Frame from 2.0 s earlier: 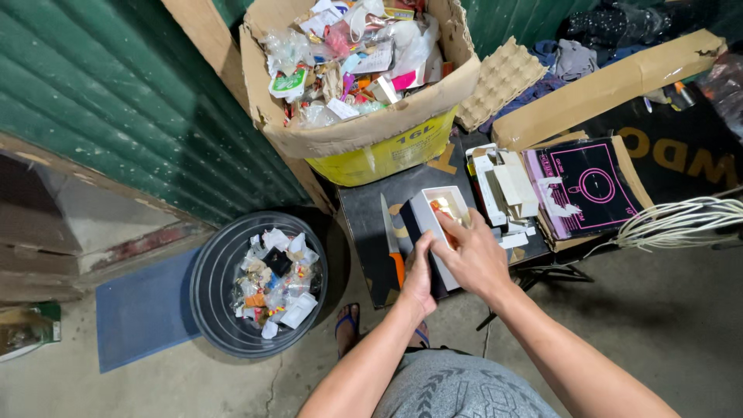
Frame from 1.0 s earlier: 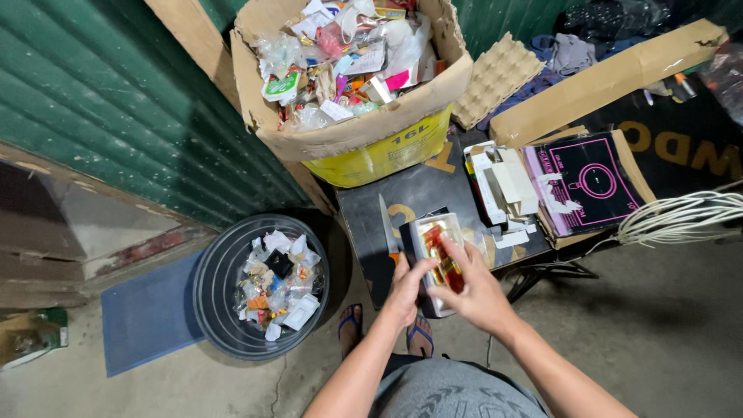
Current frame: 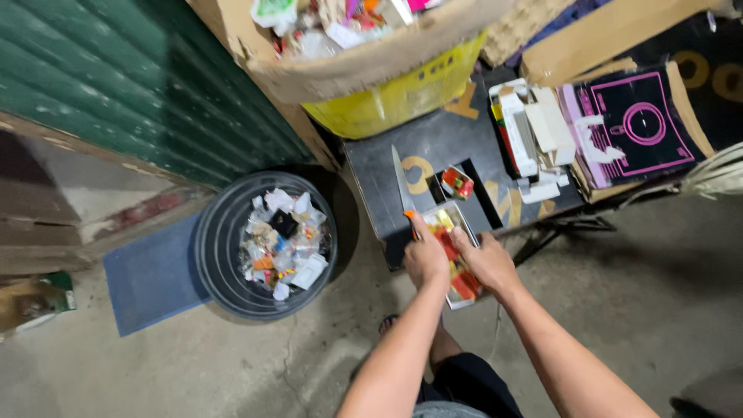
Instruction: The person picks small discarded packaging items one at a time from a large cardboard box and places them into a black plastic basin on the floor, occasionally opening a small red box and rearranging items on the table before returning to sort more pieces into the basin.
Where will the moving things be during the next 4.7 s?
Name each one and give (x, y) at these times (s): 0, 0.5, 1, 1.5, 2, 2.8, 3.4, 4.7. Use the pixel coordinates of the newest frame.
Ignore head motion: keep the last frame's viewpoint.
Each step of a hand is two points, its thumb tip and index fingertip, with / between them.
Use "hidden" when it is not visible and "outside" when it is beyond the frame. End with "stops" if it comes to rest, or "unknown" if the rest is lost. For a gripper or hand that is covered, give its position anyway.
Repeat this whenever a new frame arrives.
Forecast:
small white box of red-gold packets: (453, 255) (499, 236) (471, 205) (464, 208) (470, 208) (475, 217) (468, 212) (459, 205)
black box lid: (469, 200) (469, 200) (469, 200) (469, 200) (452, 211) (460, 217) (459, 223) (439, 204)
flattened red-gold packet: (456, 182) (447, 185) (409, 176) (424, 178) (465, 175) (470, 187) (470, 187) hidden
left hand: (418, 215)/(431, 252) (446, 187)/(422, 192) (403, 178)/(394, 183) (417, 180)/(406, 174) (452, 181)/(443, 169) (456, 195)/(446, 170) (453, 183)/(438, 169) (432, 243)/(411, 229)
right hand: (456, 231)/(473, 243) (518, 221)/(517, 242) (481, 186)/(493, 194) (473, 194)/(483, 191) (504, 191)/(511, 175) (487, 246)/(502, 226) (473, 220)/(485, 189) (433, 239)/(451, 193)

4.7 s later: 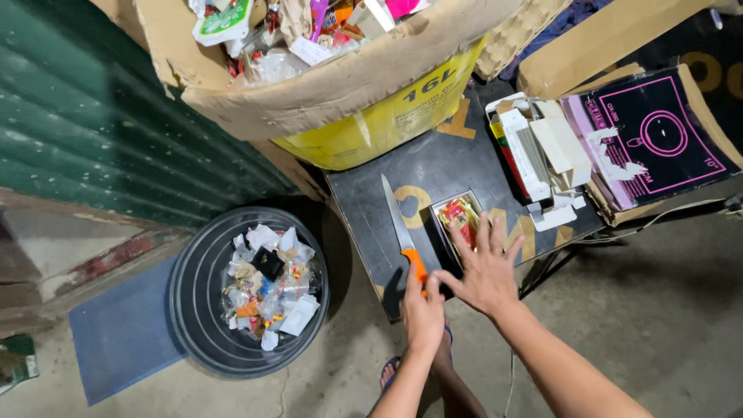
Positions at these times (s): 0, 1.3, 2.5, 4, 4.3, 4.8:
small white box of red-gold packets: (461, 228) (494, 166) (478, 189) stops
black box lid: (440, 237) (471, 177) (457, 194) stops
bunch of pink, blue, black and clear packaging: hidden hidden outside outside (349, 0) outside
left hand: (435, 278)/(411, 261) (427, 293)/(406, 277) (466, 238)/(458, 233) (356, 21)/outside outside outside
right hand: (436, 273)/(452, 220) (486, 217)/(506, 191) (534, 178)/(533, 151) (375, 152)/(384, 140) (359, 131)/(369, 120) (336, 126)/(345, 113)

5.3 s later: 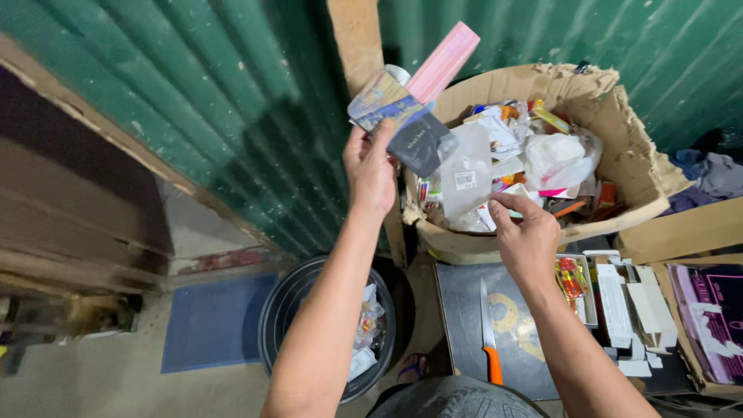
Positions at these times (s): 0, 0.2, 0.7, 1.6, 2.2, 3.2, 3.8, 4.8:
bunch of pink, blue, black and clear packaging: (412, 120) (418, 129) (311, 204) (326, 323) (326, 323) (326, 323) (326, 323) hidden
crumpled white plastic bag: (558, 159) (558, 159) (558, 159) (558, 159) (558, 159) (558, 159) (558, 159) (538, 164)
left hand: (385, 126)/(381, 112) (391, 135)/(388, 128) (281, 216)/(273, 206) (323, 369)/(325, 371) (369, 395)/(368, 392) outside/(367, 416) (387, 289)/(385, 280) (529, 160)/(535, 160)
right hand: (491, 204)/(495, 196) (480, 201)/(489, 189) (487, 203)/(486, 196) (414, 372)/(418, 375) (396, 360)/(399, 361) (381, 344)/(379, 338) (466, 300)/(462, 292) (602, 281)/(593, 275)

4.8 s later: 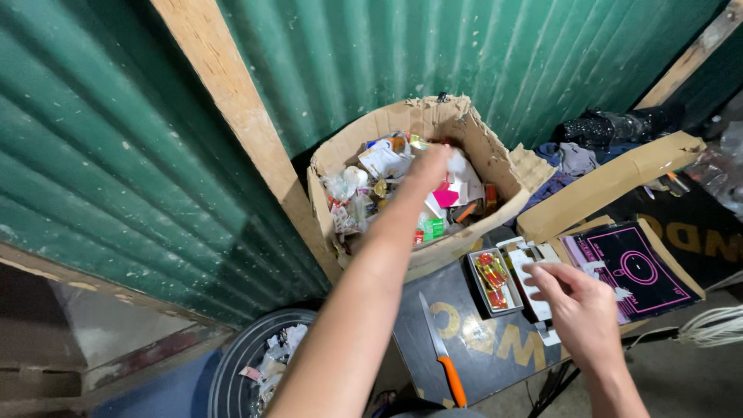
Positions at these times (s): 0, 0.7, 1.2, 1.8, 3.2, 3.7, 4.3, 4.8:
crumpled white plastic bag: (453, 165) (304, 195) (265, 386) (336, 393) stops
flat pink and white carton: (447, 195) (437, 196) (435, 186) (439, 177) (574, 267) (555, 233) (545, 238) (549, 237)
left hand: (443, 163)/(449, 161) (287, 213)/(282, 208) (268, 393)/(253, 381) (285, 310)/(277, 305) (490, 286)/(483, 280) (480, 299)/(471, 293) (483, 299)/(474, 294) (482, 276)/(475, 271)
right hand: (536, 270)/(527, 265) (439, 175)/(443, 172) (434, 164)/(439, 160) (467, 172)/(469, 173) (594, 290)/(600, 288) (529, 267)/(562, 232) (519, 268)/(547, 245) (524, 266)/(552, 238)

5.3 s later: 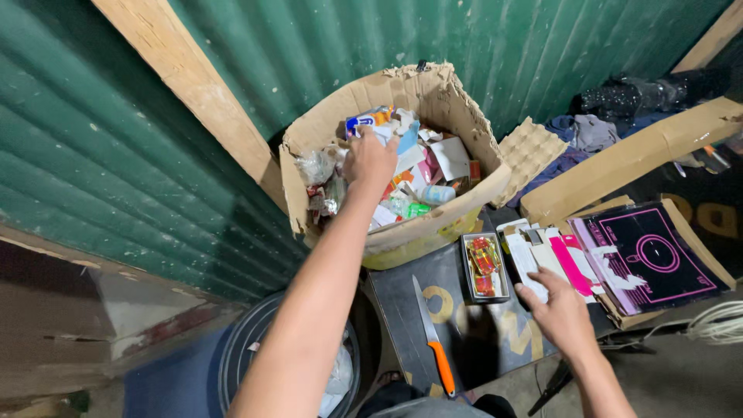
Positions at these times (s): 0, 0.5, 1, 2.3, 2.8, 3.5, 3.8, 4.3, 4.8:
white Super Hero booklet: hidden hidden hidden (409, 191) (382, 89) (444, 156) (610, 217) (549, 260) (549, 260)
small red and gold carton: hidden hidden hidden (372, 219) (364, 141) (380, 186) (369, 193) (393, 216) (368, 258)
left hand: (394, 147)/(360, 131) (396, 153)/(393, 140) (403, 151)/(405, 146) (372, 170)/(371, 163) (383, 120)/(370, 115) (354, 124)/(352, 126) (336, 146)/(342, 156) (337, 174)/(370, 174) (323, 230)/(357, 226)
right hand: (520, 292)/(532, 277) (485, 297)/(493, 277) (479, 290)/(484, 274) (436, 235)/(425, 230) (502, 150)/(521, 136) (478, 184)/(474, 168) (628, 244)/(628, 226) (507, 281)/(503, 287) (368, 289)/(373, 242)

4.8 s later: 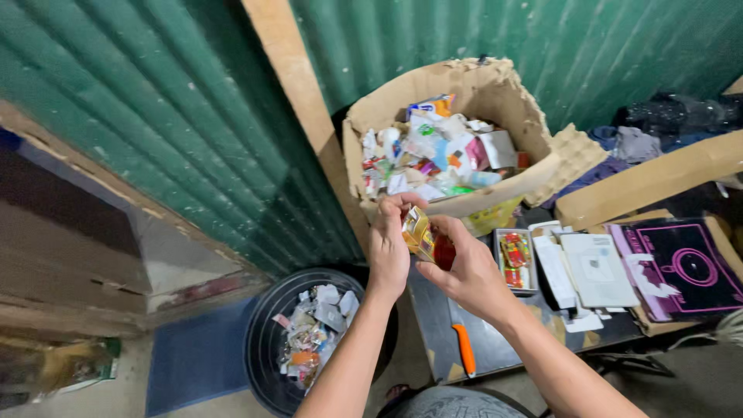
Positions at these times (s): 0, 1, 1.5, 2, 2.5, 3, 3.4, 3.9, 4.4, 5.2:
small red and gold carton: (425, 238) (304, 290) (302, 301) (302, 298) (325, 300) (324, 287) (355, 271) (360, 280) (351, 274) (355, 303)
scrap of clear plastic film: hidden hidden hidden hidden hidden hidden (325, 300) (310, 310) (280, 334) hidden
left hand: (387, 204)/(417, 206) (286, 286)/(280, 266) (313, 314)/(288, 300) (298, 312)/(289, 301) (335, 330)/(322, 293) (317, 302)/(307, 288) (318, 304)/(320, 299) (296, 326)/(295, 319) (265, 333)/(267, 327) (336, 305)/(342, 296)
right hand: (421, 268)/(432, 223) (307, 312)/(310, 293) (327, 270)/(293, 288) (313, 268)/(291, 288) (326, 266)/(315, 287) (335, 266)/(316, 269) (369, 255)/(352, 260) (369, 259)/(353, 252) (363, 269)/(363, 267) (352, 296)/(357, 292)

